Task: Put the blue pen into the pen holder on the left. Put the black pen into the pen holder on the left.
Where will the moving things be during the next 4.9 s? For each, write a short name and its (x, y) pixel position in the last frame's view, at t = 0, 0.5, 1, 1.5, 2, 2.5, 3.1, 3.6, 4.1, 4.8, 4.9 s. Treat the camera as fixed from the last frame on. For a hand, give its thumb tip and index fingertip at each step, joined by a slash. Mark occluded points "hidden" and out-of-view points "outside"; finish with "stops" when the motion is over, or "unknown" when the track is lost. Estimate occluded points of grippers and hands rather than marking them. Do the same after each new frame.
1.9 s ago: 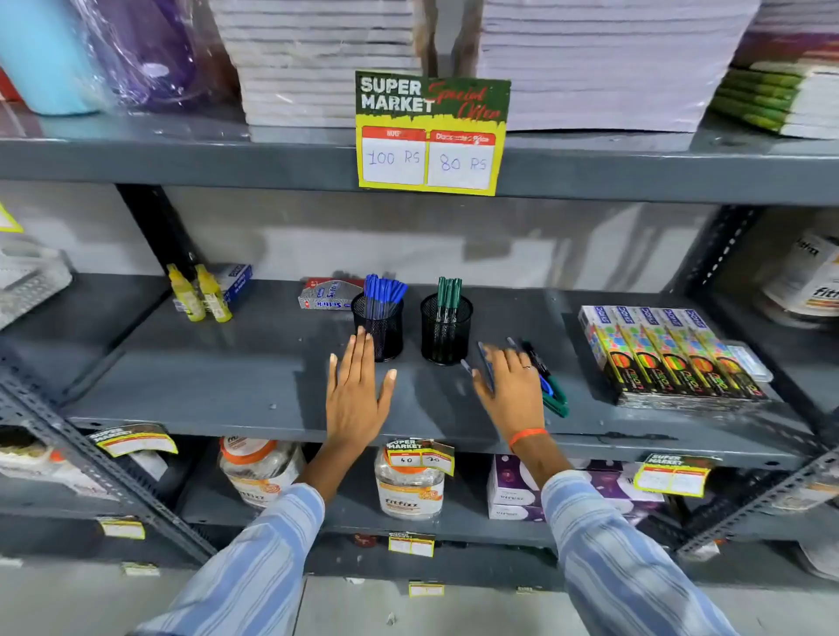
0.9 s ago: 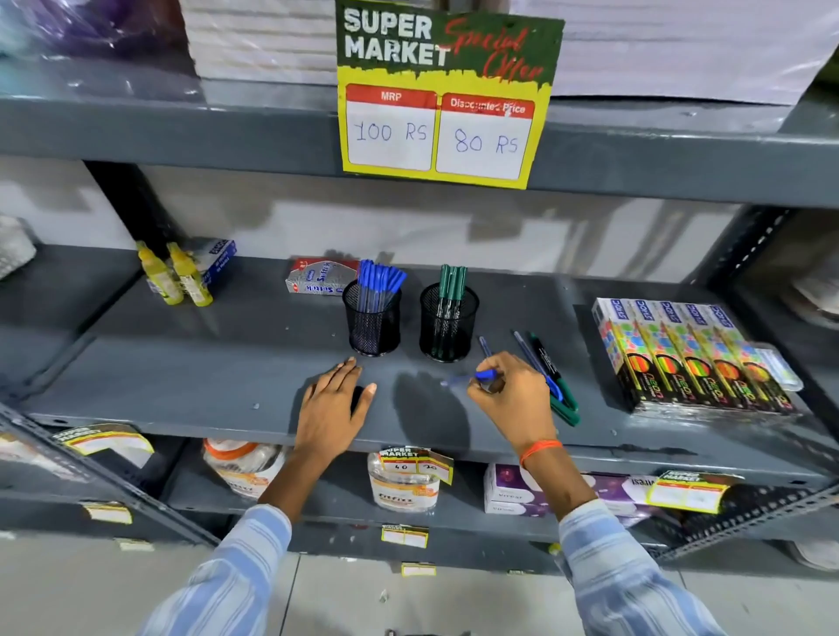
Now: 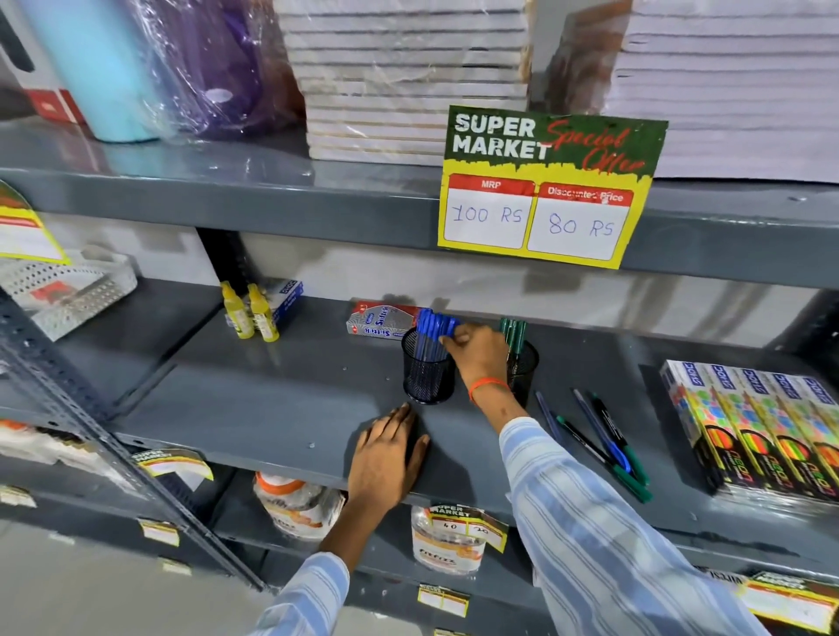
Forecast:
blue pen: (547, 416) (549, 425) (550, 432) (487, 452) (480, 318) (447, 333) hidden hidden hidden hidden hidden
blue pen: (599, 428) (599, 428) (599, 428) (599, 428) (599, 428) (599, 428) (598, 426) (598, 424) (608, 406) (479, 334) (467, 321)
right hand: (442, 338)/(451, 345) (487, 367)/(494, 372) (570, 441)/(549, 436) (498, 447)/(493, 444) (483, 321)/(482, 319) (449, 335)/(453, 342) (558, 394)/(561, 398) (611, 451)/(620, 456) (599, 403)/(607, 402) (488, 322)/(507, 307) (480, 310)/(497, 299)

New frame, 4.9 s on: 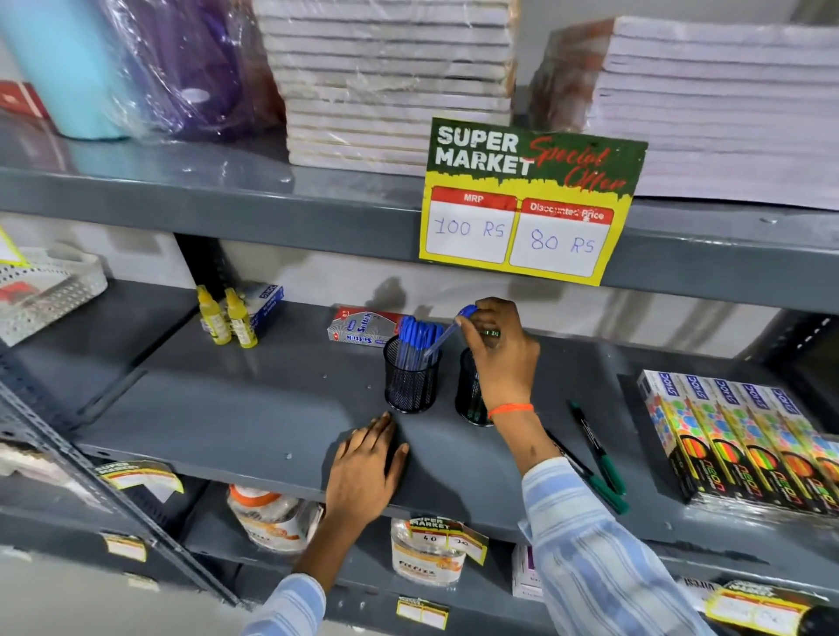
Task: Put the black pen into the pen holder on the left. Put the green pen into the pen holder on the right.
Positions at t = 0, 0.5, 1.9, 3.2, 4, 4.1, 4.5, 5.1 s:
blue pen: (448, 332) (417, 334) hidden hidden hidden hidden hidden hidden
black pen with green cap: (585, 471) (585, 471) (524, 468) (510, 354) hidden hidden hidden hidden
black pen with green cap: (595, 446) (595, 446) (595, 446) (595, 446) (573, 462) (561, 465) (523, 466) (536, 346)
right hand: (462, 319)/(479, 308) (426, 340)/(433, 331) (533, 471)/(512, 468) (499, 359)/(505, 366) (562, 444)/(575, 432) (551, 443)/(552, 440) (529, 459)/(514, 449) (526, 342)/(532, 343)

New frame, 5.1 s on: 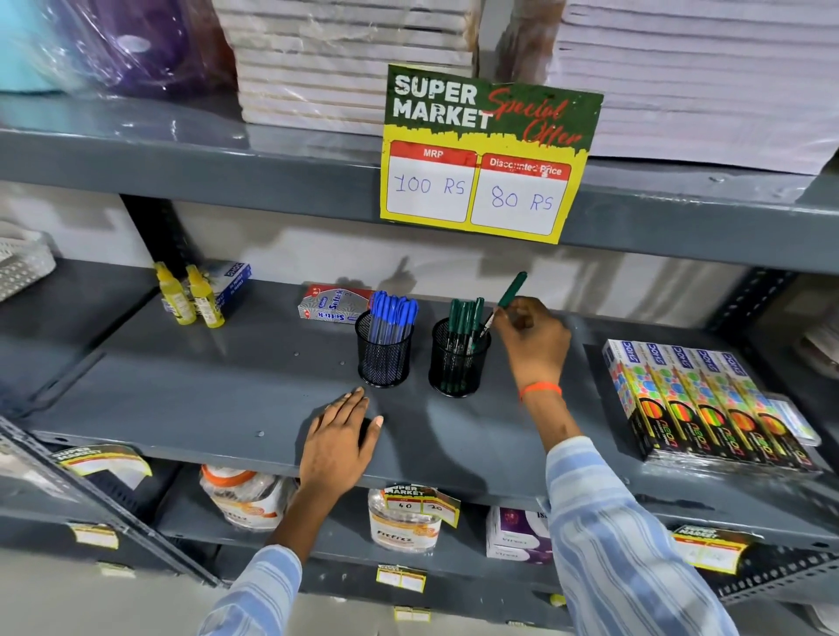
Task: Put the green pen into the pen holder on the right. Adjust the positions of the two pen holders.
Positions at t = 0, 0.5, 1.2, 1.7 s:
black pen with green cap: (499, 307) (481, 326) hidden hidden
left hand: (380, 417)/(365, 402) (379, 415)/(364, 398) (397, 387)/(363, 374) (403, 385)/(363, 356)
right hand: (496, 312)/(502, 313) (481, 336)/(485, 340) (434, 366)/(489, 341) (433, 389)/(477, 364)

